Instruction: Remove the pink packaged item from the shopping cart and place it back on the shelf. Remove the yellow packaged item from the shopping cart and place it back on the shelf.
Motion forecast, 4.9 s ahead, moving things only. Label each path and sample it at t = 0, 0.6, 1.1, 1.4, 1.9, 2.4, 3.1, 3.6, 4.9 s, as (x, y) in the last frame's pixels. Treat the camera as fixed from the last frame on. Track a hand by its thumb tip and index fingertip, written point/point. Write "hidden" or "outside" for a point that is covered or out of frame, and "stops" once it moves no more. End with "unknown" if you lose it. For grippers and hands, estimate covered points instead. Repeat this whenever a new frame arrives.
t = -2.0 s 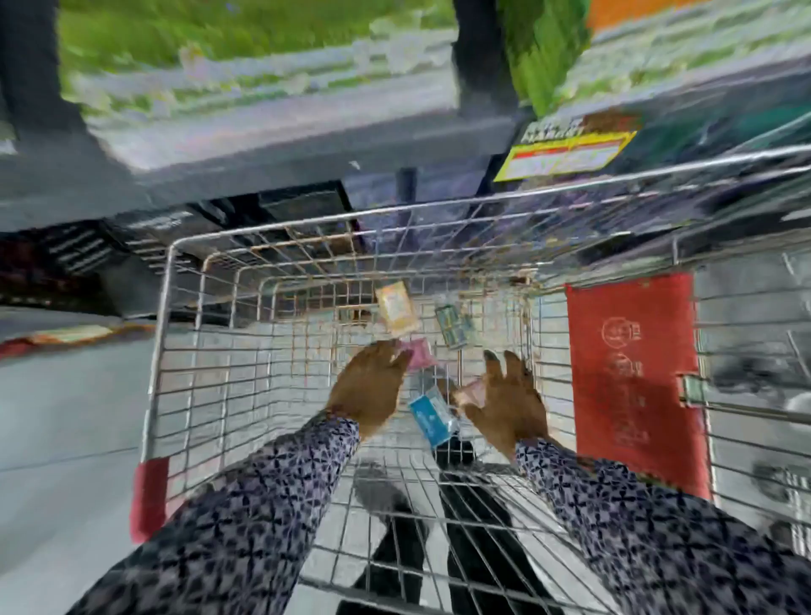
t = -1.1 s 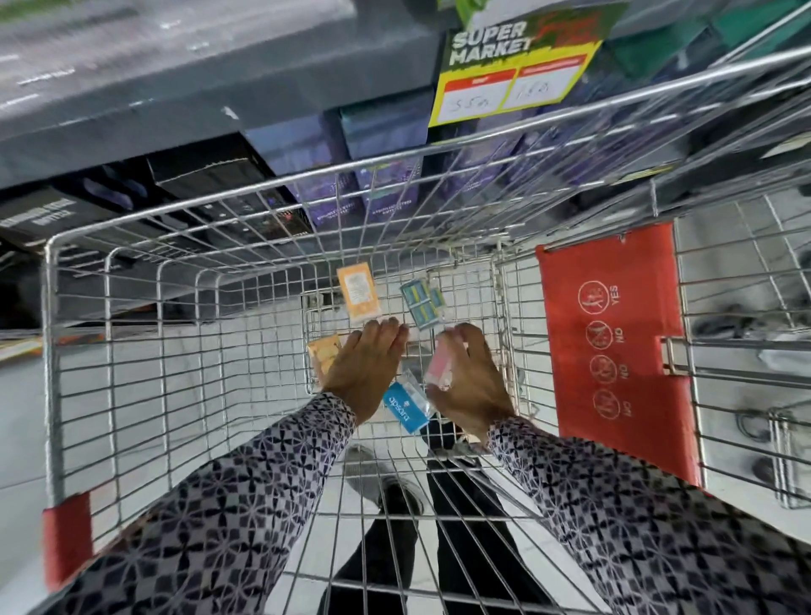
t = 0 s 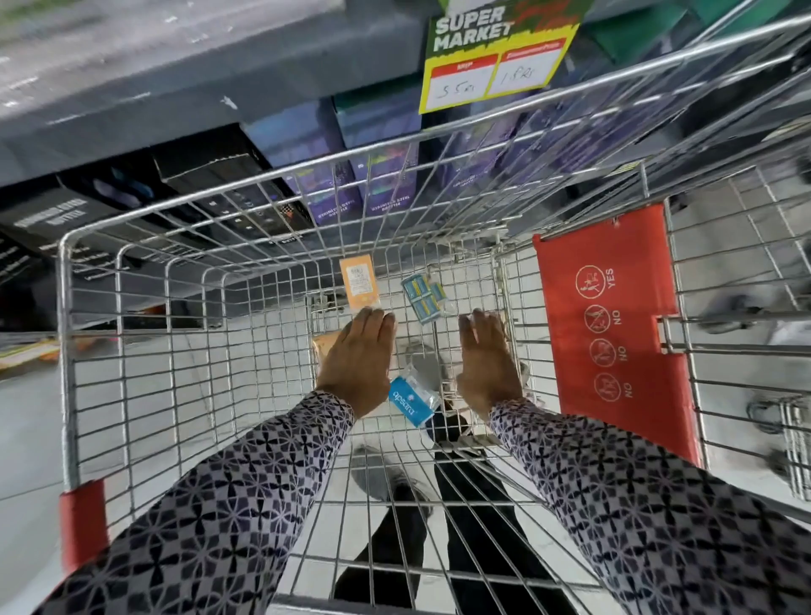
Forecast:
yellow-orange eraser pack: (360, 281) (360, 281) (360, 281) (360, 281) (360, 281) (360, 281) (360, 281) (360, 281) (386, 323)
left hand: (381, 374)/(385, 320) (358, 381)/(334, 253) unknown
right hand: (469, 364)/(468, 311) (409, 353)/(426, 262) unknown

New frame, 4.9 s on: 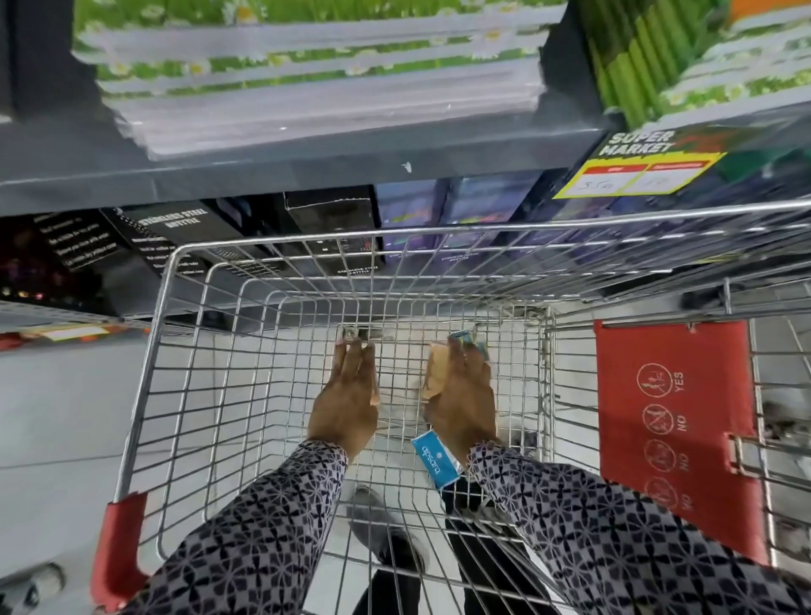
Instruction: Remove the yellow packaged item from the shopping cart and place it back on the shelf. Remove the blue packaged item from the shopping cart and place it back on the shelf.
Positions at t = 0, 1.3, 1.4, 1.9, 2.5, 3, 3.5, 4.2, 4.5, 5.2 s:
blue Apsara eraser packet: (437, 459) (437, 459) (437, 459) (437, 459) (437, 459) (437, 459) (437, 459) (412, 375) (395, 371) hidden

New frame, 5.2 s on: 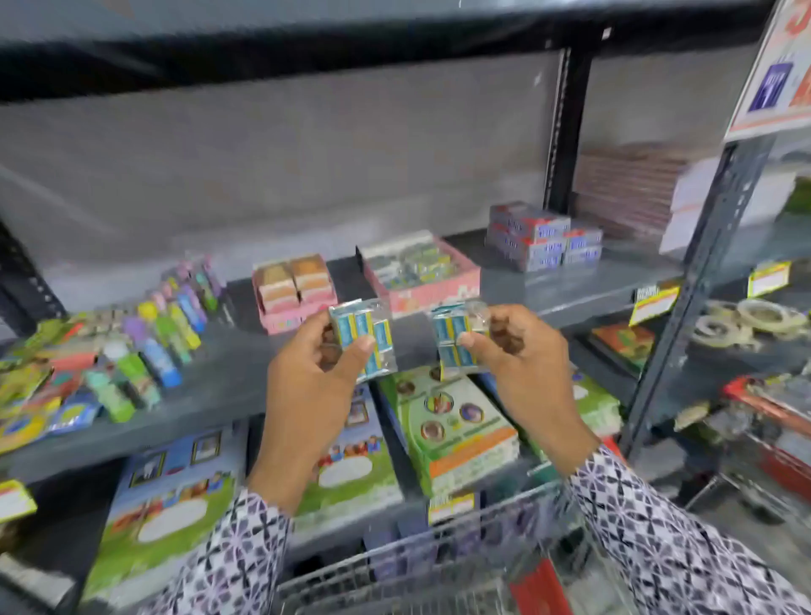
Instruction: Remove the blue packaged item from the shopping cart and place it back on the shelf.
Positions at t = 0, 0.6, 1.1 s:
blue Apsara eraser packet: (365, 339) (404, 266) (396, 267)
blue striped eraser packet: (457, 336) (430, 267) (426, 267)
left hand: (368, 332)/(365, 317) (401, 251)/(387, 255) (407, 281)/(407, 267)
right hand: (465, 329)/(477, 320) (428, 262)/(420, 261) (444, 271)/(429, 272)

